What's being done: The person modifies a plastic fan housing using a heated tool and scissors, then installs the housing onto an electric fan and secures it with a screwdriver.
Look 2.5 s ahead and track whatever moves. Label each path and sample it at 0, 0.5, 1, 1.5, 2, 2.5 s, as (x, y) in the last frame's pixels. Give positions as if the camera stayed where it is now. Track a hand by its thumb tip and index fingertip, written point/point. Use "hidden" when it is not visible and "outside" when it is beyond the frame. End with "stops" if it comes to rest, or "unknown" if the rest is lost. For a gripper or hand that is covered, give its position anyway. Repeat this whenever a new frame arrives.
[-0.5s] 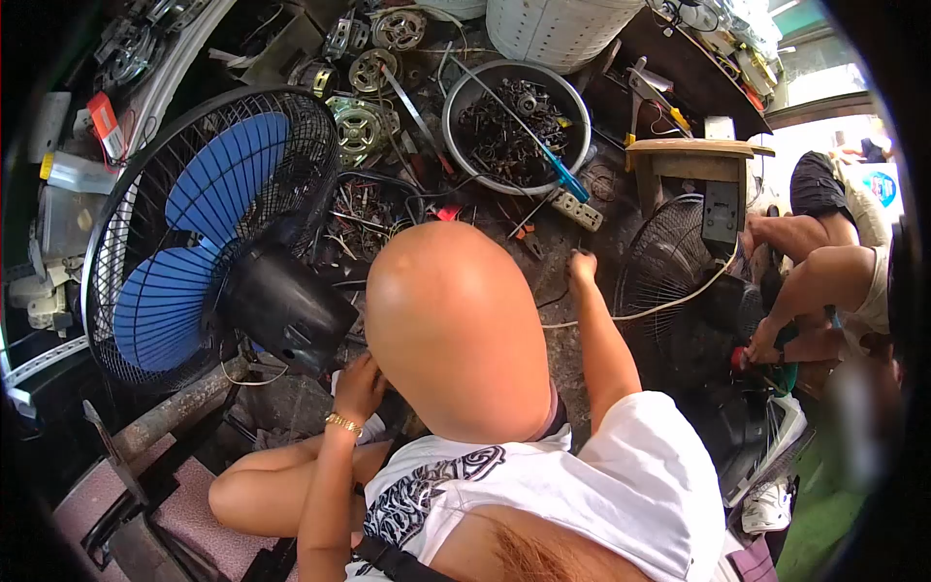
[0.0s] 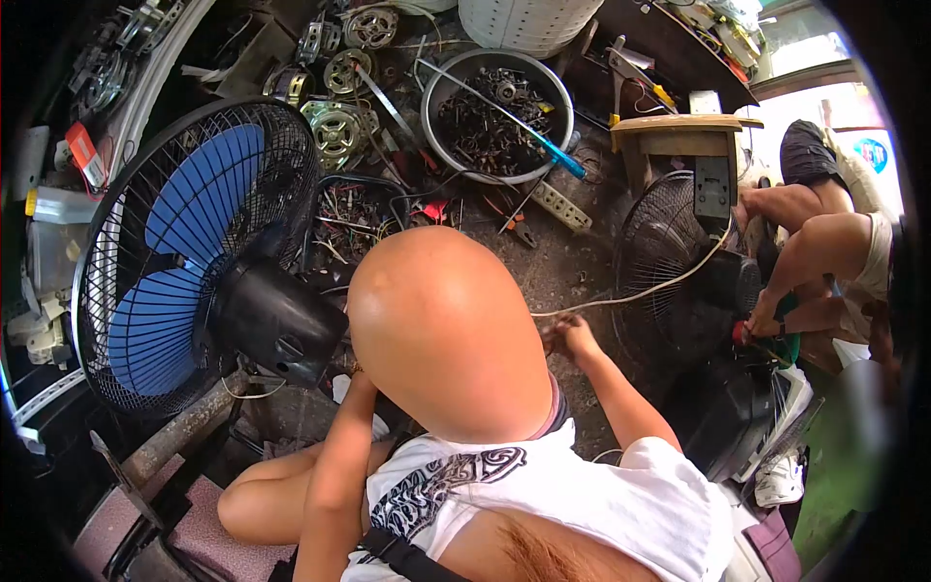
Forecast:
left hand: (401, 349)/(400, 335) (435, 306)/(434, 291) (469, 307)/(466, 292) (407, 375)/(403, 355) (411, 384)/(407, 363) (406, 387)/(402, 367)
right hand: (561, 321)/(559, 312) (474, 267)/(465, 274) (510, 194)/(510, 192) (578, 207)/(582, 201) (565, 204)/(566, 204) (549, 173)/(552, 167)

